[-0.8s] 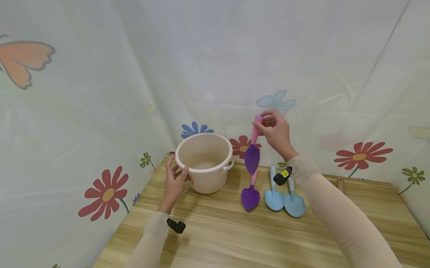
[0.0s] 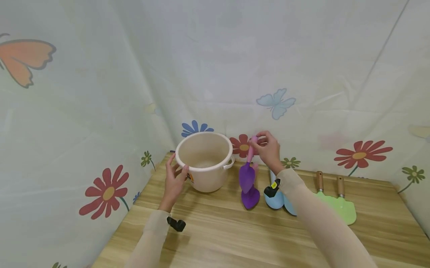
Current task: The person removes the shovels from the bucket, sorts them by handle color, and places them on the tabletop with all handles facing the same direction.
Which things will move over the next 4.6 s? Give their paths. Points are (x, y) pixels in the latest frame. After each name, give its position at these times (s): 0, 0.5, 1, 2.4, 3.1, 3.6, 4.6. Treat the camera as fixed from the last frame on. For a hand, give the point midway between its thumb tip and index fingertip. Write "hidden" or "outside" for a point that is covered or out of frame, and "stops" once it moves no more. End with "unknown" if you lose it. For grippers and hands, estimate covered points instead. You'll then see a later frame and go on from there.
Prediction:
purple shovel with pink handle: (248, 170) (242, 180) (238, 182) (236, 185) stops
right hand: (248, 140) (243, 149) (238, 153) (237, 158) (236, 161) (237, 161) (237, 156)

